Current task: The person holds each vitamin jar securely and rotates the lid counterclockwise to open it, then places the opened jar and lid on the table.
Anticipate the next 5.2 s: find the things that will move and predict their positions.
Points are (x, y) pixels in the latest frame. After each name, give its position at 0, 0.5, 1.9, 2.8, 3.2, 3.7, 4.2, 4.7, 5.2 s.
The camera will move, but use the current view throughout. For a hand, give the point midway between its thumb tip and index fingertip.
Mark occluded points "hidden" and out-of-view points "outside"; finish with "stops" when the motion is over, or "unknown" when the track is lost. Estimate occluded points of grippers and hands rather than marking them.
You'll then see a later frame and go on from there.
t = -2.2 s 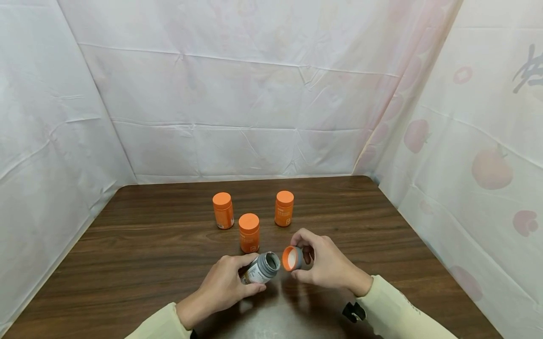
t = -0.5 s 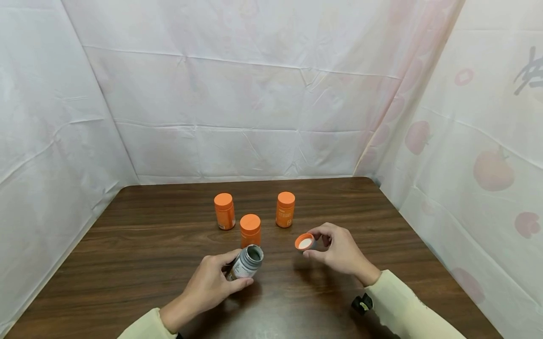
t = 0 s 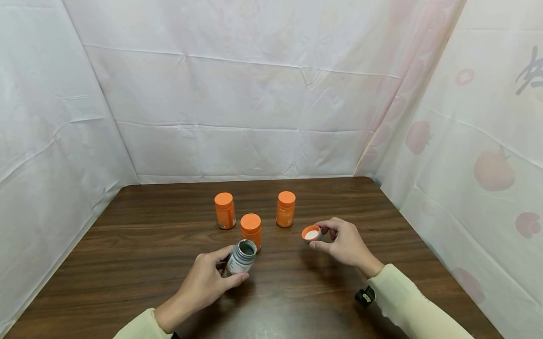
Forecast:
silver vitamin jar: (240, 259) (239, 259) (233, 256) (221, 247) (216, 242) (210, 239) (201, 234) (193, 229) (184, 226)
orange lid with white liner: (311, 234) (317, 227) (323, 230) stops
left hand: (245, 265) (244, 265) (237, 262) (224, 251) (218, 247) (211, 243) (201, 237) (191, 230) (181, 227)
right hand: (311, 239) (316, 232) (325, 235) (325, 228) (317, 234) (309, 244) (305, 253) (303, 260) (303, 263)

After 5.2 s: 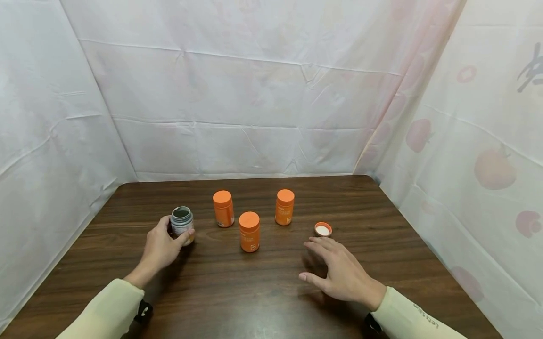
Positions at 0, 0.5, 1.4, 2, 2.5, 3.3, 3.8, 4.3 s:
left hand: (179, 225) (173, 222) (169, 222) (169, 213) (183, 211) (209, 229) (224, 237) (235, 240)

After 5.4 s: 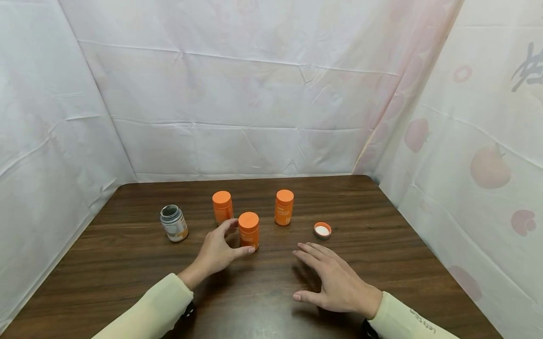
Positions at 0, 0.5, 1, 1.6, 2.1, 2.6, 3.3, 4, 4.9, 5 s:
orange vitamin jar: (249, 232) (249, 232) (249, 232) (248, 231) (244, 235) (245, 241) (244, 249) (249, 257) (258, 267) (259, 267)
left hand: (244, 235) (248, 234) (249, 234) (249, 235) (243, 234) (245, 242) (244, 253) (249, 261) (260, 273) (261, 274)

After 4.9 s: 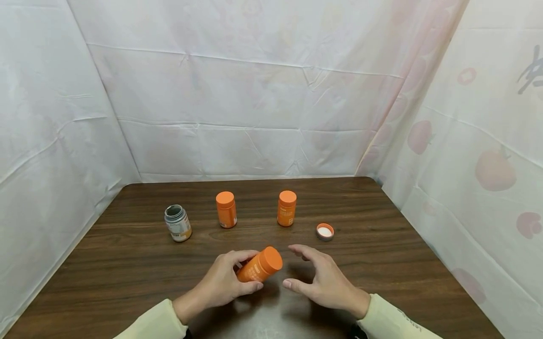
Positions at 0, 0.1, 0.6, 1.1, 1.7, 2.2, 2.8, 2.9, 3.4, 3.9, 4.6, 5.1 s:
orange vitamin jar: (260, 266) (261, 266) (266, 270) (268, 272) stops
left hand: (262, 273) (263, 273) (268, 279) (269, 280) (272, 283) stops
right hand: (285, 267) (284, 267) (281, 266) (278, 267) (277, 271) stops

